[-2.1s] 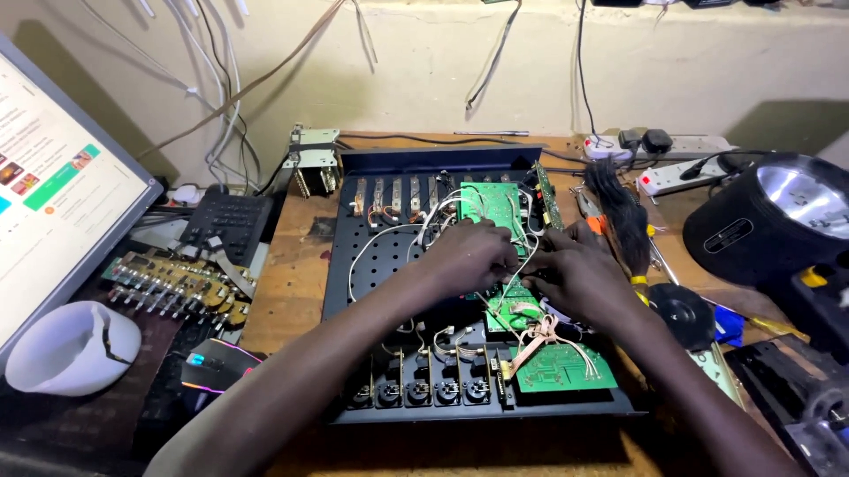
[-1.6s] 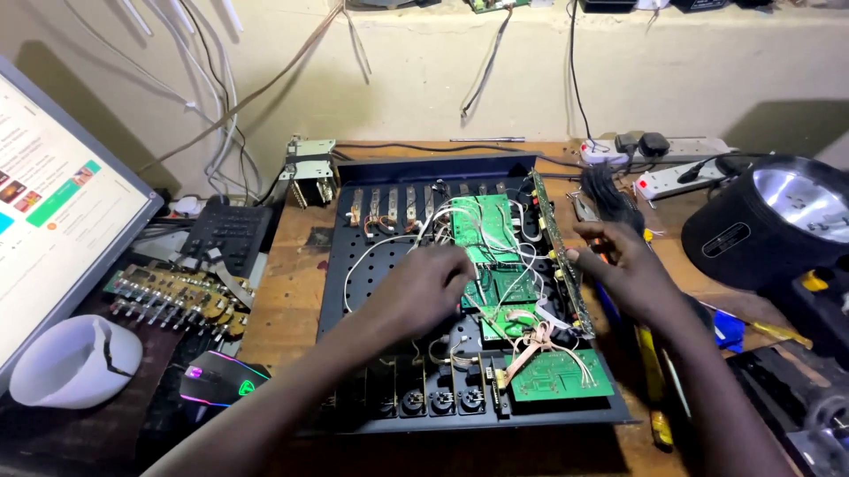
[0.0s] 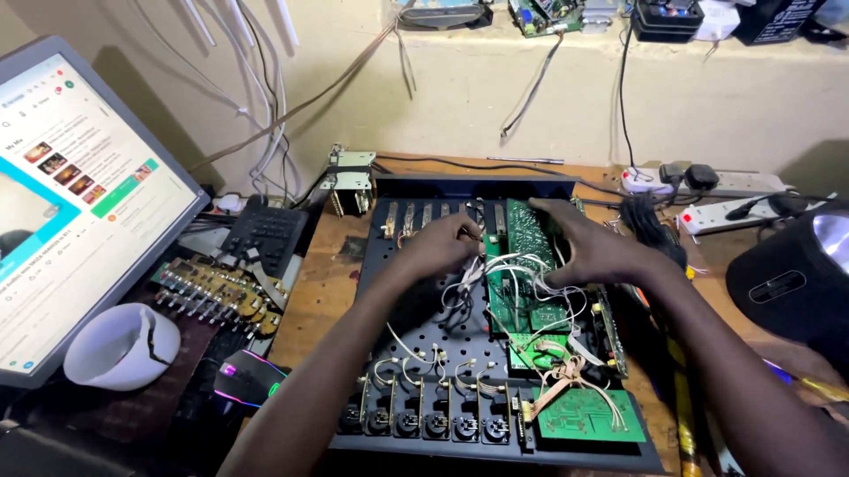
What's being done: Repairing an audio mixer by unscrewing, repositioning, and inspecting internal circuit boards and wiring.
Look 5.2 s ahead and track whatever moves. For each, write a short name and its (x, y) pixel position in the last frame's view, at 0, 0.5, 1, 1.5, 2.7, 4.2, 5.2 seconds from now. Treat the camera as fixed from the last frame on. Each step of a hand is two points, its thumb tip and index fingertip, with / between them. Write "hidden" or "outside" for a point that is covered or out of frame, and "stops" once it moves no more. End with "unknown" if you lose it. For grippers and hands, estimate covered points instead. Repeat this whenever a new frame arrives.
small green circuit board: (529, 236) (555, 234) (551, 235) (526, 243) (560, 240) (540, 246) (536, 257)
long green circuit board: (520, 311) (517, 288) (518, 288) (527, 317) (529, 294) (527, 304) (533, 320)
bundle of white wires: (475, 272) (487, 282) (487, 284) (477, 287) (486, 332) (488, 325) (488, 325)
left hand: (482, 258)/(481, 242) (476, 265)/(491, 238) (486, 243)/(500, 226) (484, 244)/(486, 246) (499, 331)/(505, 259) (499, 277)/(492, 251) (506, 301)/(498, 252)
right hand: (549, 288)/(532, 205) (559, 293)/(574, 191) (556, 284)/(562, 193) (536, 284)/(524, 210) (561, 294)/(582, 194) (544, 292)/(549, 212) (587, 284)/(584, 239)

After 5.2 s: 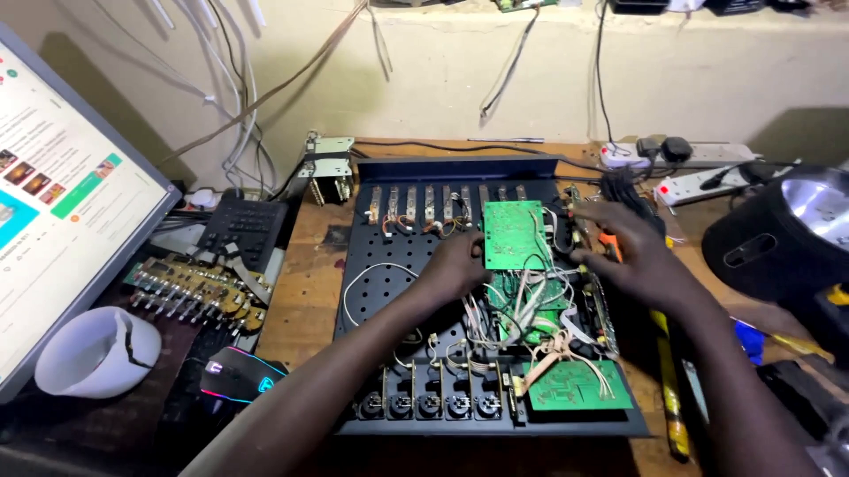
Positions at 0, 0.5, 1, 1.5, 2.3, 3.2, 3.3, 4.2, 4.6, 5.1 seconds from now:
left hand: (495, 280)/(485, 232) (491, 274)/(476, 256) (599, 264)/(618, 239) (704, 377)/(724, 356) (686, 337)/(690, 318) (727, 394)/(728, 387) (736, 402)/(736, 394) (683, 301)/(687, 289) (509, 226)/(520, 220) (486, 260)/(489, 269)
right hand: (575, 258)/(570, 213) (773, 327)/(765, 296) (803, 413)/(777, 400) (736, 401)/(730, 388) (780, 398)/(759, 385) outside outside (769, 352)/(763, 334) (624, 260)/(623, 243) (499, 255)/(490, 252)

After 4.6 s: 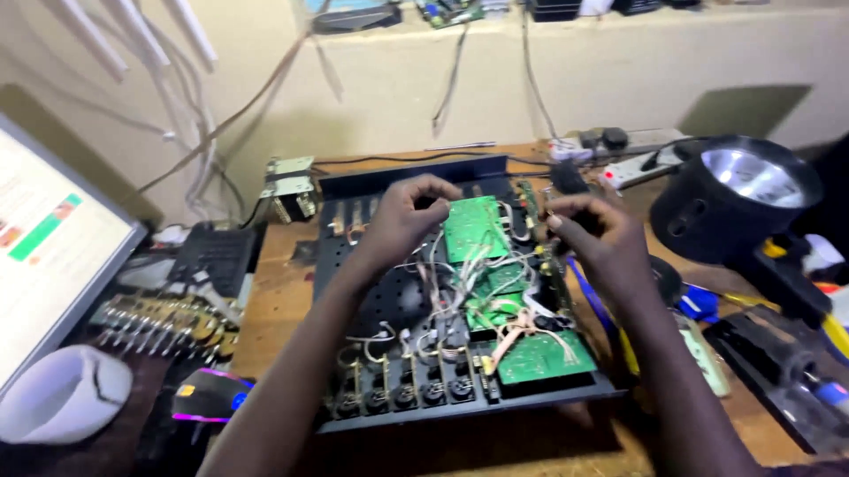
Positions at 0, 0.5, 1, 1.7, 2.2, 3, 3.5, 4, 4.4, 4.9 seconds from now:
small green circuit board: (475, 229) (455, 210) (464, 230) (460, 218) (468, 221) (474, 224) (483, 215) (486, 219) (483, 219) (468, 219)
left hand: (447, 206)/(458, 200) (440, 249)/(445, 258) (453, 235)/(461, 232) (435, 232)/(440, 222) (450, 237)/(459, 229) (457, 239)/(451, 222) (456, 242)/(449, 231) (455, 245)/(450, 236) (451, 248)/(447, 237) (444, 249)/(442, 234)
right hand: (551, 223)/(550, 209) (445, 237)/(438, 236) (442, 211)/(434, 204) (467, 232)/(463, 231) (471, 233)/(466, 219) (480, 224)/(478, 195) (504, 192)/(511, 160) (498, 187)/(483, 180) (495, 179)/(482, 180) (464, 264)/(468, 186)

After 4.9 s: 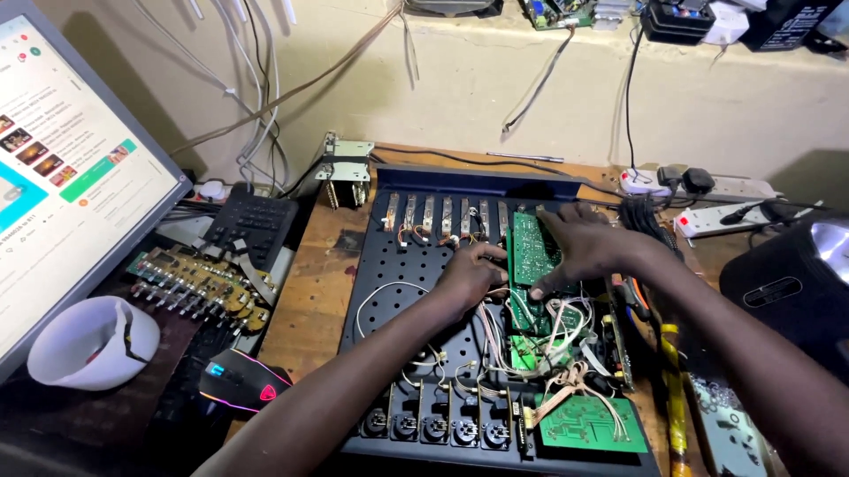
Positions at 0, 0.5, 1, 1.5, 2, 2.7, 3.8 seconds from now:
small green circuit board: (532, 248) (540, 255) (526, 259) (530, 256) (528, 259) (537, 254) (552, 260)
right hand: (528, 304)/(542, 215) (551, 316)/(548, 210) (537, 316)/(538, 226) (531, 308)/(536, 217) (532, 311)/(533, 219) (532, 304)/(544, 216) (578, 266)/(572, 221)

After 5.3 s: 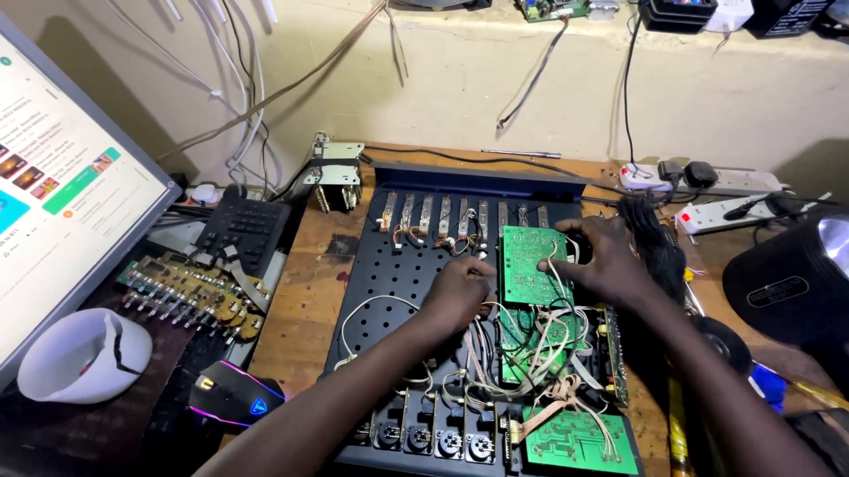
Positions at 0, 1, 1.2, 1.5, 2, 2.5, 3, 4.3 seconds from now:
small green circuit board: (535, 265) (531, 261) (532, 261) (533, 263) (535, 263) (536, 263) (537, 263) (561, 269)
long green circuit board: (533, 330) (534, 364) stops
bundle of white wires: (476, 347) (467, 361) (465, 366) (468, 375) (473, 374) (471, 377) (468, 379) (522, 411)
left hand: (484, 286)/(498, 276) (479, 302)/(491, 291) (481, 303)/(495, 290) (485, 307)/(502, 298) (488, 302)/(505, 296) (487, 303)/(505, 296) (486, 309)/(496, 292) (525, 282)/(521, 265)
right hand: (542, 270)/(558, 230) (541, 264)/(561, 227) (540, 264)/(560, 227) (545, 263)/(558, 225) (545, 265)/(557, 222) (545, 263)/(558, 220) (546, 259)/(557, 221) (582, 239)/(544, 237)

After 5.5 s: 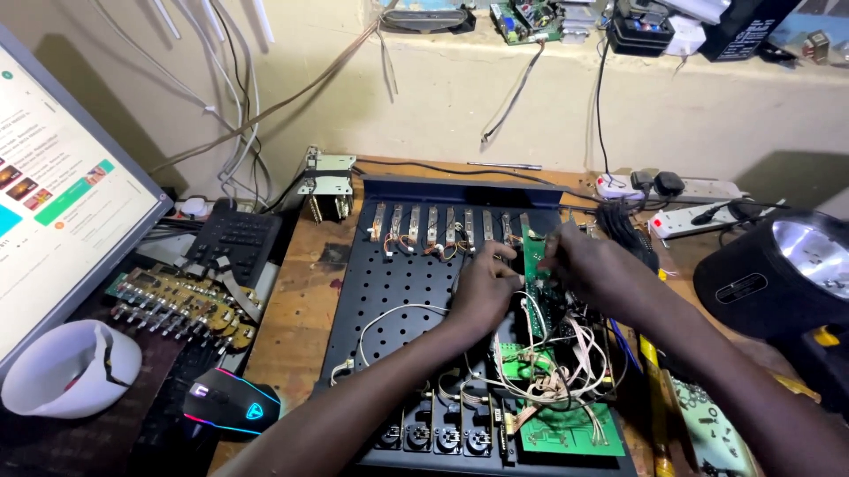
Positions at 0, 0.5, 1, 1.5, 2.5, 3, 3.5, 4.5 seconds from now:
left hand: (524, 283)/(519, 262) (529, 280)/(530, 256) (528, 280)/(533, 252) (531, 284)/(534, 249) (526, 281)/(534, 249) (521, 278)/(516, 247) stops
right hand: (555, 270)/(555, 256) (570, 286)/(559, 266) (565, 275)/(570, 258) (560, 280)/(566, 266) (562, 278)/(566, 260) (559, 276)/(564, 258) (560, 279)/(566, 260) (553, 275)/(557, 260)

